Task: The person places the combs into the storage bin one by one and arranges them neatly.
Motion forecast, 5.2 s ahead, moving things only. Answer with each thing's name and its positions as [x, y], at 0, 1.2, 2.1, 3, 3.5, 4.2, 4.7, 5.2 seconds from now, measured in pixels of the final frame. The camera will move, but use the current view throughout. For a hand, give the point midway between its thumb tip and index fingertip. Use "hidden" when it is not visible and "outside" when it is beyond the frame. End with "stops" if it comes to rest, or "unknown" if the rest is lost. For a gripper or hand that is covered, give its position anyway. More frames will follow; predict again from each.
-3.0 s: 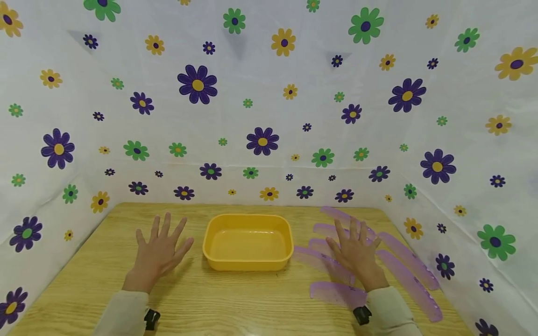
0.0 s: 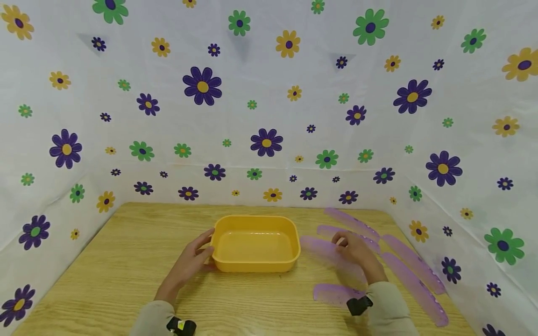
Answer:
translucent purple comb: [334, 251] [321, 235] [295, 233] [275, 234] [265, 236] [258, 239] [256, 243] [254, 248]
right hand: [335, 244] [322, 224] [298, 224] [280, 226] [271, 227] [262, 230] [260, 234] [259, 238]

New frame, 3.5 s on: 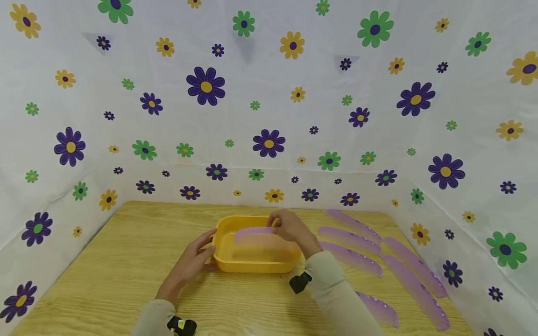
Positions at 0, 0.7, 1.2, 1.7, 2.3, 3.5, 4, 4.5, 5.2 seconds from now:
translucent purple comb: [266, 236] [259, 239] [257, 244] [256, 248] [255, 250] [253, 254] stops
right hand: [272, 228] [264, 230] [261, 235] [260, 239] [261, 243] stops

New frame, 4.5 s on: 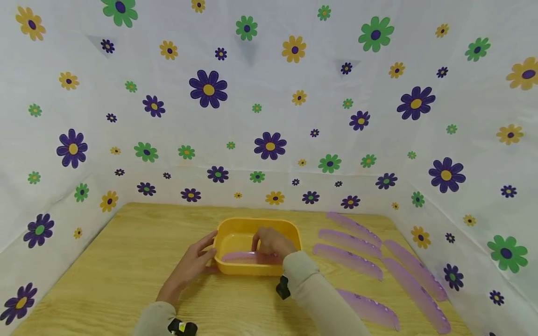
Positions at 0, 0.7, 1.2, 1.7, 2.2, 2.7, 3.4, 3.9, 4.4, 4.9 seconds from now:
right hand: [260, 249] [260, 248] [262, 244] [281, 241] [304, 240] [319, 242] [335, 247] [342, 250] [346, 250] [348, 252]

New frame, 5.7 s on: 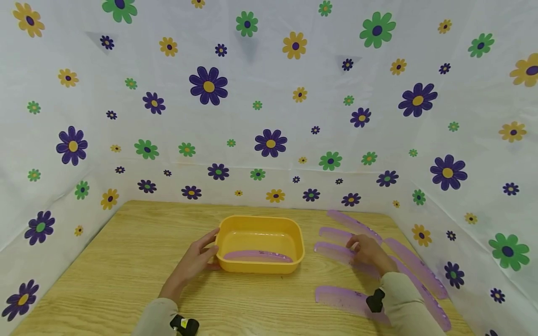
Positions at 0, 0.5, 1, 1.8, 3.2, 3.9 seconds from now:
translucent purple comb: [349, 256] [349, 255] [346, 254] [341, 241] [317, 228] [303, 226]
right hand: [348, 251] [351, 248] [350, 244] [342, 233] [316, 220] [303, 218]

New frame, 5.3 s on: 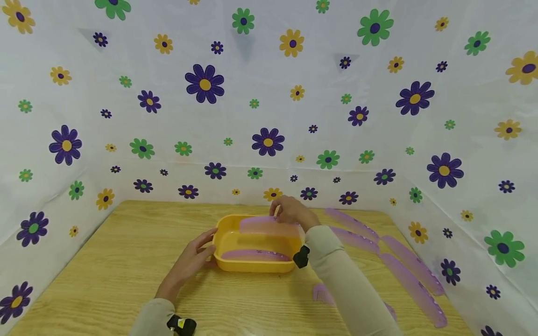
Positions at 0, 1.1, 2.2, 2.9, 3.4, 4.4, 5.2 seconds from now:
translucent purple comb: [272, 226] [258, 230] [256, 235] [256, 238] stops
right hand: [276, 218] [263, 220] [259, 225] [261, 228] [260, 230] [282, 228] [327, 261]

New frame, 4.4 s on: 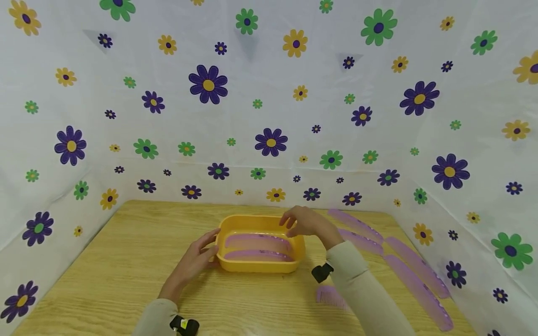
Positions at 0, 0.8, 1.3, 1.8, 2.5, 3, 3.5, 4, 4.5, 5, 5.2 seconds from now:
translucent purple comb: [338, 298] [338, 298] [338, 298] [338, 298] [350, 300] [348, 293] [347, 284] [337, 264] [324, 248] [311, 244] [308, 243]
right hand: [285, 229] [331, 263] [339, 277] [341, 283] [340, 289] [340, 276] [336, 266] [326, 247] [314, 234] [302, 230] [298, 230]

